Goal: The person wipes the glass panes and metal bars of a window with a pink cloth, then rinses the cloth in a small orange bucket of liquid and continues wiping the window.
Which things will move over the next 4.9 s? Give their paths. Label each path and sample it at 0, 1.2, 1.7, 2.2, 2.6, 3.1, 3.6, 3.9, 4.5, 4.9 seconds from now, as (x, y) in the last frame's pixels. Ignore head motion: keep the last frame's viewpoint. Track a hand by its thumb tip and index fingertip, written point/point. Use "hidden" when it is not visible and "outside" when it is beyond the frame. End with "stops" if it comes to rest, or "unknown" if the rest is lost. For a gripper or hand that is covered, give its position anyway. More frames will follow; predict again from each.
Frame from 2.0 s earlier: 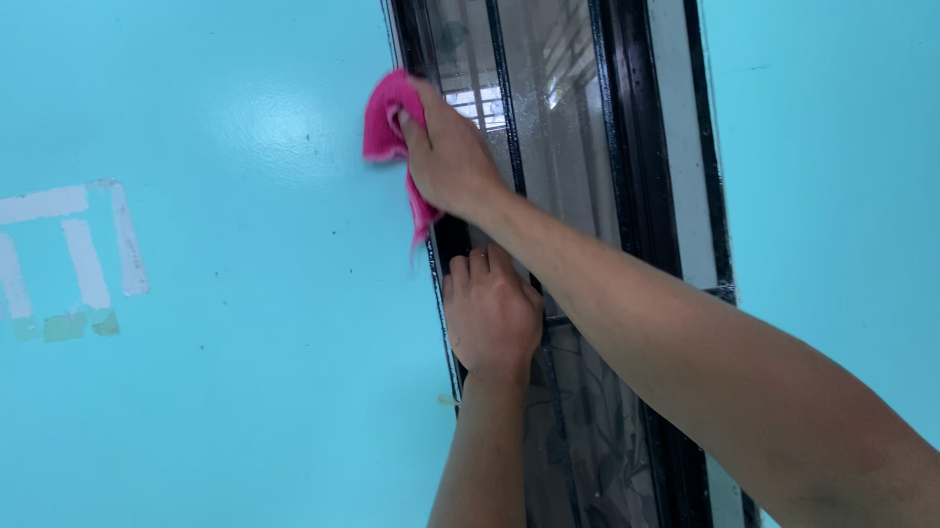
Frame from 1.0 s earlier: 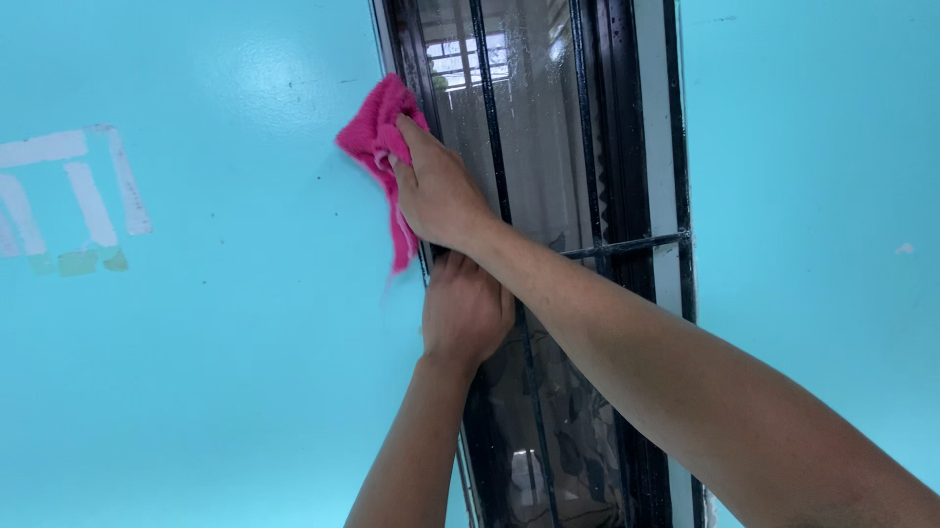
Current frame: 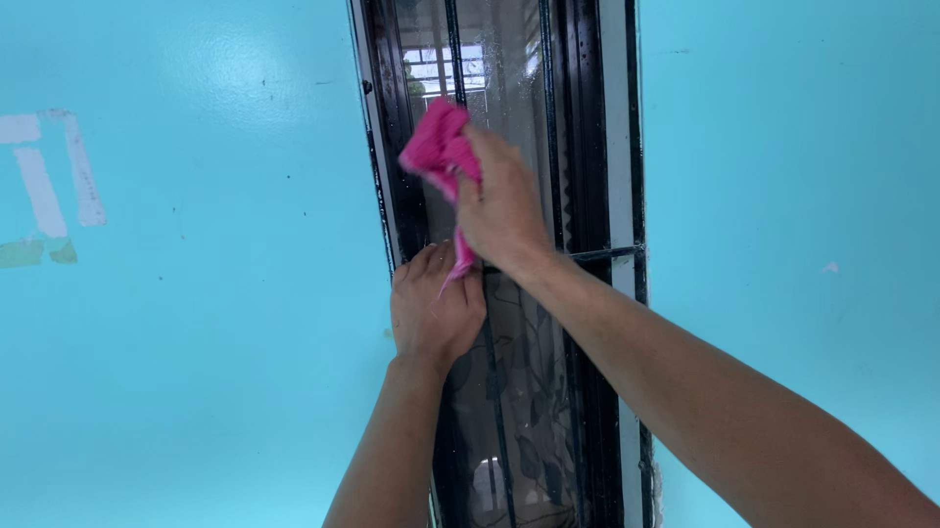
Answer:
pink cloth: (441, 150) (452, 85) outside (462, 66) (567, 82) (537, 66) outside (525, 107) (599, 75) (585, 110)
left hand: (471, 268)/(458, 248) (458, 215)/(436, 190) (448, 198)/(440, 185) (451, 198)/(441, 187) (449, 194)/(443, 196) (478, 125)/(455, 111) (477, 151)/(455, 131) stops
right hand: (463, 178)/(458, 125) (456, 138)/(473, 64) (454, 37)/outside (456, 101)/(481, 39) (552, 127)/(580, 58) (539, 121)/(553, 43) outside (527, 154)/(549, 88) (613, 113)/(615, 67) (608, 127)/(613, 107)

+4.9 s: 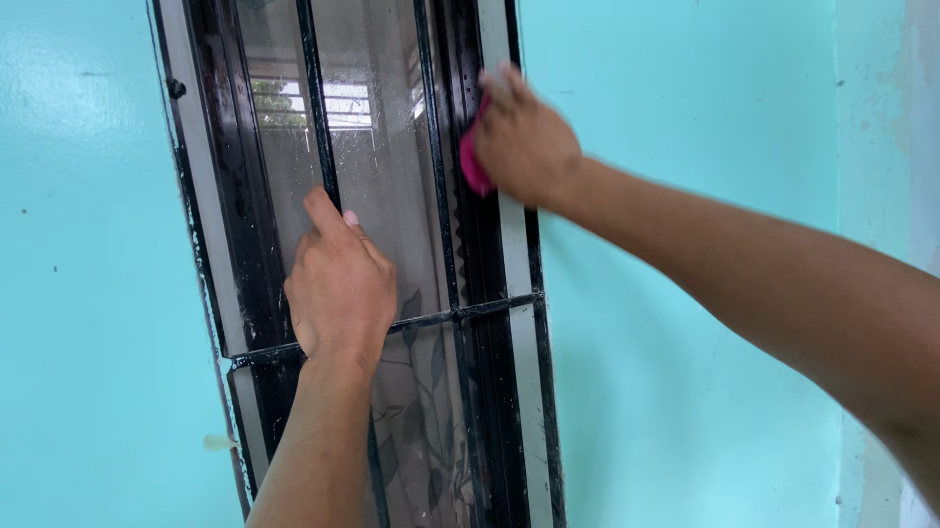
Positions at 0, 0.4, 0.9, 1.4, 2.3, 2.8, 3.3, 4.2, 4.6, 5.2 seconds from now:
pink cloth: (477, 150) (462, 107) (447, 143) (442, 32) (431, 28) (408, 71) (354, 104) (429, 166) (466, 133) (501, 201)
left hand: (350, 217)/(320, 198) (357, 228)/(331, 215) (293, 199)/(318, 211) (344, 186)/(307, 129) (342, 186)/(304, 125) (320, 166)/(282, 97) (282, 128)/(248, 84) (292, 172)/(257, 113) (311, 197)/(281, 144) (328, 248)/(317, 210)
right hand: (505, 166)/(506, 143) (472, 146)/(468, 77) (426, 180)/(447, 127) (430, 70)/(450, 20) (415, 45)/outside (395, 89)/(408, 27) (349, 148)/(315, 92) (428, 167)/(434, 122) (470, 172)/(481, 92) (520, 153)/(499, 150)

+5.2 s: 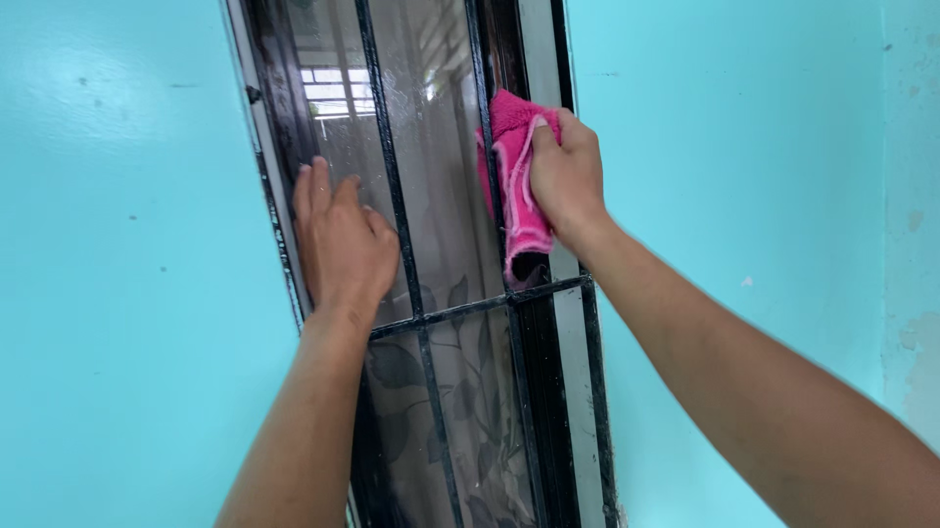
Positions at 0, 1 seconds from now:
pink cloth: (517, 169) (462, 108)
right hand: (535, 123)/(515, 121) (472, 157)/(466, 93)

